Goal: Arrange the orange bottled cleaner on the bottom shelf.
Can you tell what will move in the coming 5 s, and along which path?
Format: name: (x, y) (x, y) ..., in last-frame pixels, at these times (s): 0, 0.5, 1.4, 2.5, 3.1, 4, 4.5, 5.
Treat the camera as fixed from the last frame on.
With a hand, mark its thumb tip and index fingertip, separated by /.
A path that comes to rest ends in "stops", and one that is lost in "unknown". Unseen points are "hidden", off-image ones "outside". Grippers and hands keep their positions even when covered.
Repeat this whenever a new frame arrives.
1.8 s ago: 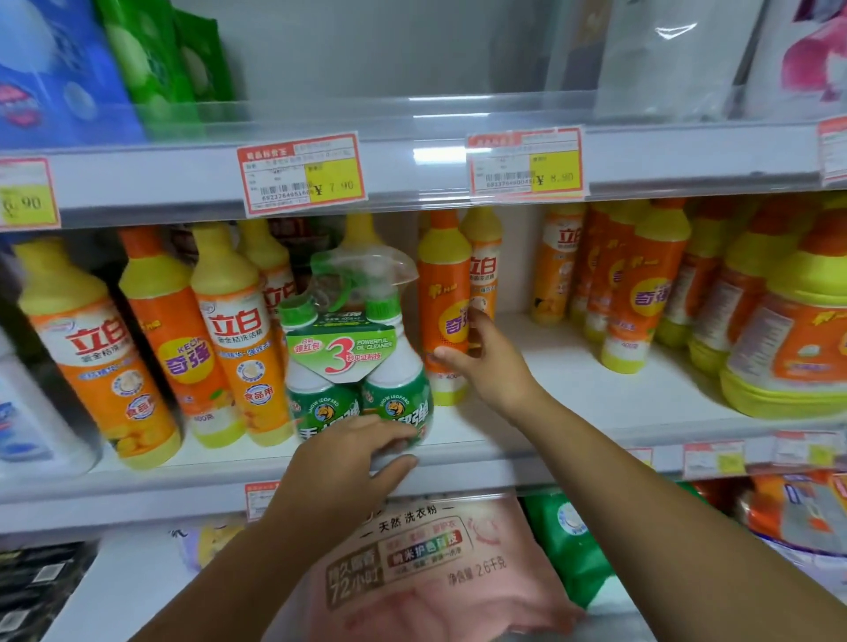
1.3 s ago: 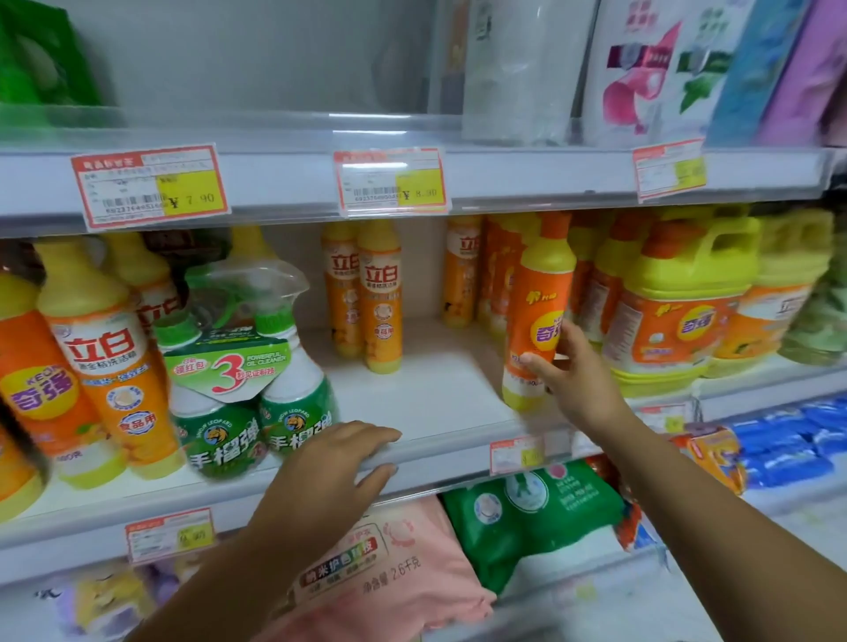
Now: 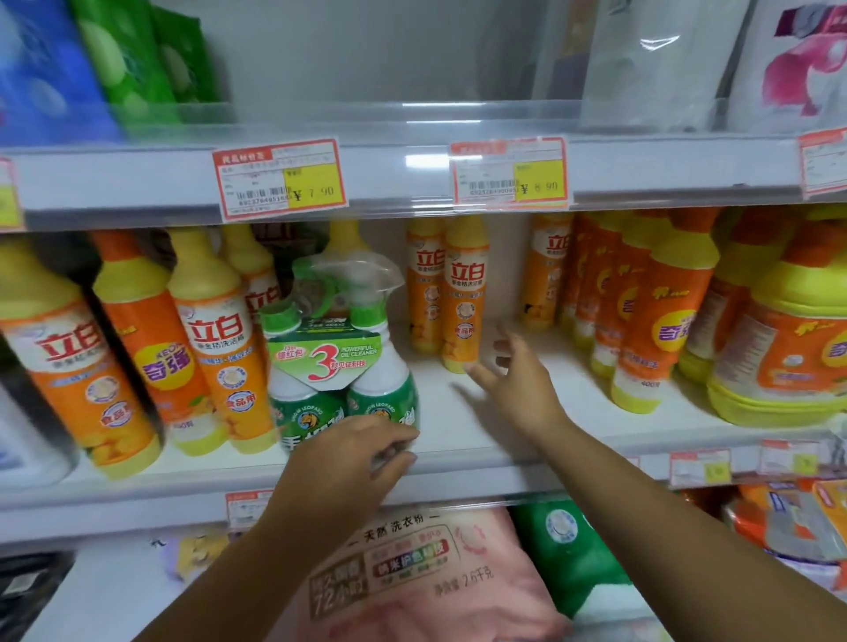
orange and white bottle with yellow cap: (464, 294) (503, 289) (566, 279) (557, 282) stops
orange and white bottle with yellow cap: (426, 285) (426, 285) (426, 285) (426, 285) (467, 296) (593, 307) (586, 302) (586, 300)
left hand: (415, 452)/(421, 430) (399, 445)/(388, 439) (434, 445)/(432, 425) (411, 466)/(413, 435) (396, 462)/(393, 426) (460, 460)/(458, 411) (456, 460)/(455, 415) (445, 464)/(447, 420)
right hand: (462, 364)/(496, 323) (483, 344)/(510, 316) (543, 333)/(569, 311) (431, 326)/(465, 299) (448, 341)/(470, 318) (558, 367)/(592, 343) (554, 357)/(590, 341) (549, 370)/(587, 348)

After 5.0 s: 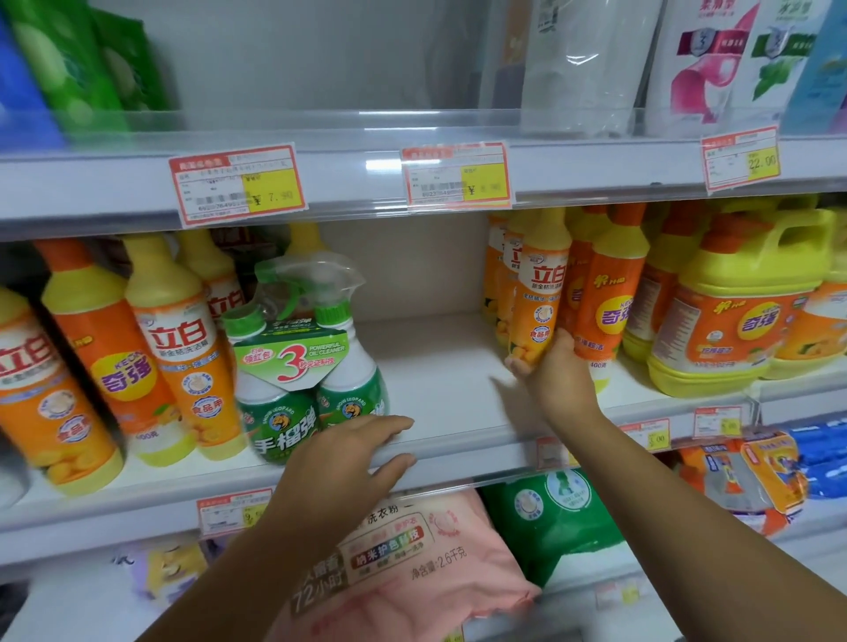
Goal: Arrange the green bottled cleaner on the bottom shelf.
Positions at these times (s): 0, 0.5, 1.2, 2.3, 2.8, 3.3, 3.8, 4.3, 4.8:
green spray cleaner twin pack: (304, 361) (302, 363) (395, 341) (303, 358) (305, 354) (329, 342) (374, 316) (397, 305) (397, 305)
orange and white bottle with yellow cap: (306, 249) (306, 249) (306, 249) (306, 249) (368, 300) (457, 318) (469, 317) (508, 318) (523, 316)
left hand: (414, 452)/(414, 411) (234, 468)/(232, 433) (220, 438)/(189, 392) (298, 419)/(259, 360) (299, 415)/(257, 356) (329, 396)/(289, 341) (372, 366)/(340, 316) (425, 343)/(396, 303) (499, 396)/(502, 349)
right hand: (509, 358)/(542, 336) (321, 419)/(352, 347) (408, 396)/(428, 326) (382, 343)/(388, 318) (368, 346)/(376, 310) (455, 366)/(455, 325) (453, 373)/(478, 330) (498, 380)/(502, 334) (497, 379)/(525, 336)

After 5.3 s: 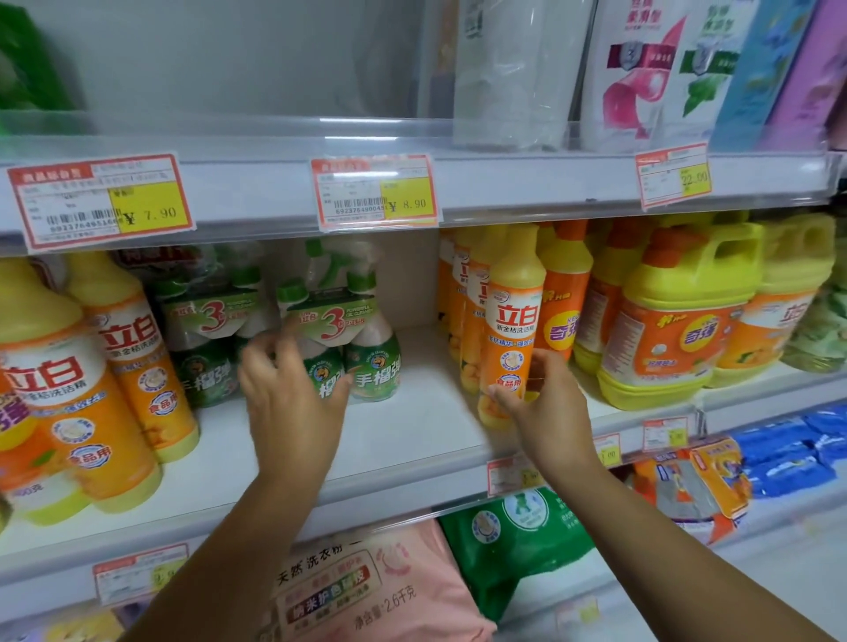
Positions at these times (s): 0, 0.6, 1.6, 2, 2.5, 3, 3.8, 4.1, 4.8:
green spray cleaner twin pack: (339, 324) (337, 324) (350, 310) (347, 303) (341, 301) (271, 277) stops
green spray cleaner twin pack: (216, 324) (216, 324) (216, 324) (216, 324) (216, 324) (216, 324) (305, 339) (344, 328) (338, 321)
left hand: (349, 376)/(293, 318) (324, 394)/(282, 325) (337, 377)/(306, 314) (341, 373)/(306, 312) (343, 372)/(313, 322) (237, 456)/(242, 415) (190, 516)/(199, 472) (193, 520)/(203, 471) (188, 529)/(196, 476)
right hand: (485, 386)/(518, 354) (485, 383)/(518, 356) (381, 372)/(398, 313) (375, 369)/(402, 301) (369, 367)/(395, 309) (286, 366)/(300, 329) (341, 382)/(360, 332) (359, 393)/(393, 327) (344, 381)/(383, 337)

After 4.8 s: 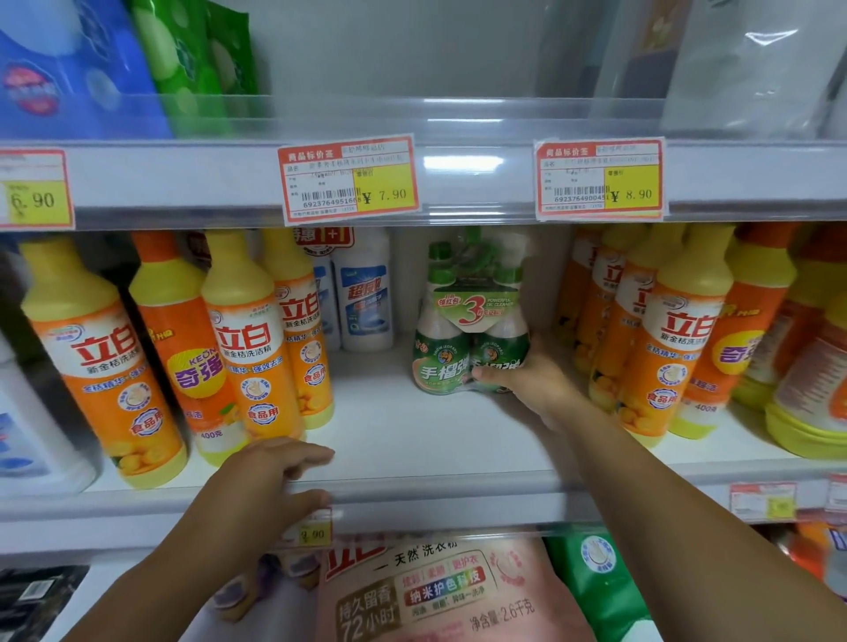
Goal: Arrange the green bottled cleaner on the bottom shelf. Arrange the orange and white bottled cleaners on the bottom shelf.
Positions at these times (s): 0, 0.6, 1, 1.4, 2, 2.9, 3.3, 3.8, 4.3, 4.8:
green spray cleaner twin pack: (472, 315) (473, 316) (458, 316) (458, 316) (473, 316) (445, 314) stops
orange and white bottle with yellow cap: (251, 344) (251, 344) (251, 344) (251, 344) (251, 344) (251, 344) (258, 353) (407, 352) (556, 315) (540, 293)
left hand: (333, 496)/(339, 447) (320, 491)/(322, 445) (245, 482)/(248, 448) (263, 468)/(258, 444) (355, 493)/(349, 455) (355, 481)/(351, 442) (267, 490)/(264, 459) (311, 485)/(308, 449) (396, 470)/(388, 435) (392, 473)/(383, 425)
right hand: (469, 376)/(506, 336) (478, 367)/(514, 339) (233, 426)/(289, 365) (235, 424)/(290, 363) (512, 301)/(520, 295) (454, 335)/(503, 307) (252, 426)/(296, 368) (381, 417)/(418, 368) (524, 360)/(561, 337) (516, 323)/(555, 300)

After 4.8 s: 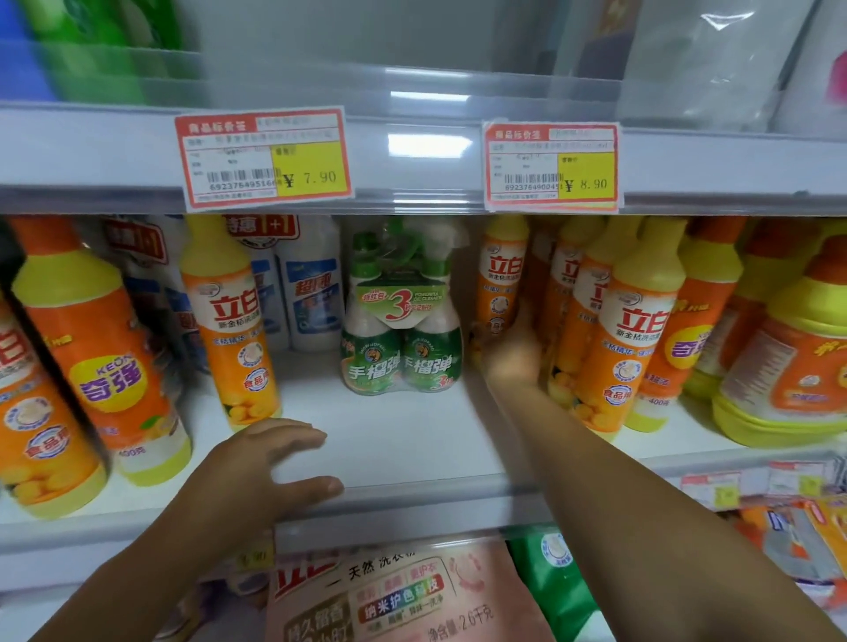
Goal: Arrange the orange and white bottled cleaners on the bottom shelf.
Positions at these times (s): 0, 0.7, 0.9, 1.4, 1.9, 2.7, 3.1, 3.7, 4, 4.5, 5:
orange and white bottle with yellow cap: (499, 289) (497, 283) (498, 283) (482, 284) (482, 284) (482, 284) (482, 284) (482, 284) hidden hidden hidden
orange and white bottle with yellow cap: (230, 324) (230, 324) (230, 324) (230, 324) (308, 332) (511, 301) stops
orange detergent bottle with red cap: (98, 355) (98, 355) (98, 355) (98, 355) (98, 355) (98, 355) (98, 355) (98, 355) (100, 351) (259, 368) (690, 379)
left hand: (340, 486)/(333, 432) (333, 489)/(328, 438) (337, 486)/(330, 440) (234, 507)/(240, 476) (250, 494)/(259, 462) (329, 504)/(336, 458) (335, 501)/(338, 459) (230, 533)/(236, 489) (111, 529)/(123, 489) (185, 501)/(194, 463) (447, 476)/(450, 441)
right hand: (476, 319)/(515, 295) (472, 332)/(509, 307) (482, 330)/(506, 313) (257, 406)/(279, 357) (281, 398)/(319, 346) (481, 339)/(522, 312) (480, 332)/(525, 306) (382, 389)/(409, 352) (88, 448)/(158, 361) (209, 447)/(251, 369) (589, 450)/(636, 383)

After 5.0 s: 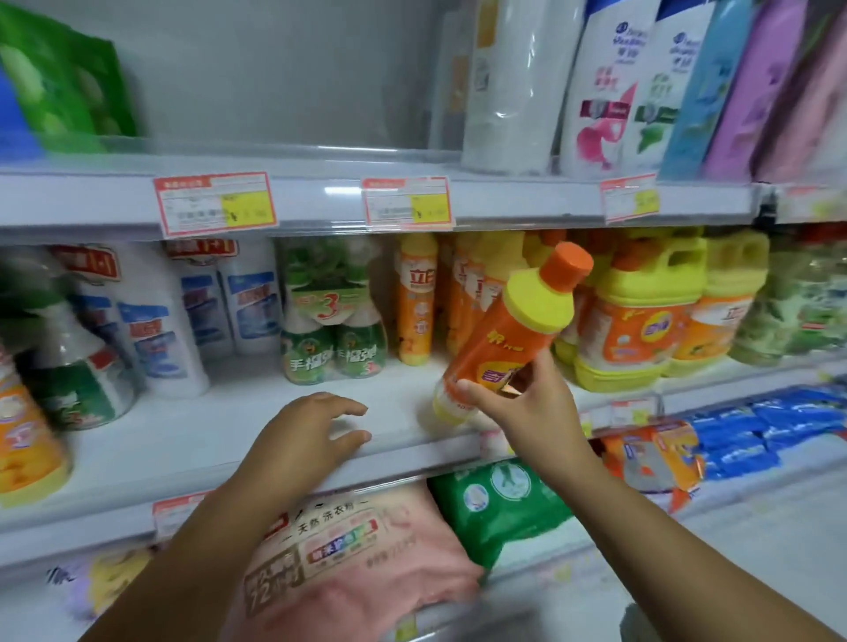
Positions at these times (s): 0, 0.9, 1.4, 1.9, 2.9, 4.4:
orange detergent bottle with red cap: (513, 334) (564, 326) (557, 320) (555, 319) hidden (551, 323)
orange and white bottle with yellow cap: (16, 430) (16, 430) (16, 430) (16, 430) (16, 430) (438, 324)
left hand: (369, 427)/(372, 403) (424, 432)/(420, 405) (414, 434)/(411, 405) (409, 436)/(407, 407) (66, 513)/(68, 477) (340, 439)/(339, 411)
right hand: (458, 388)/(488, 342) (531, 361)/(554, 330) (529, 352)/(553, 319) (529, 356)/(552, 324) (130, 431)/(147, 391) (408, 358)/(444, 326)

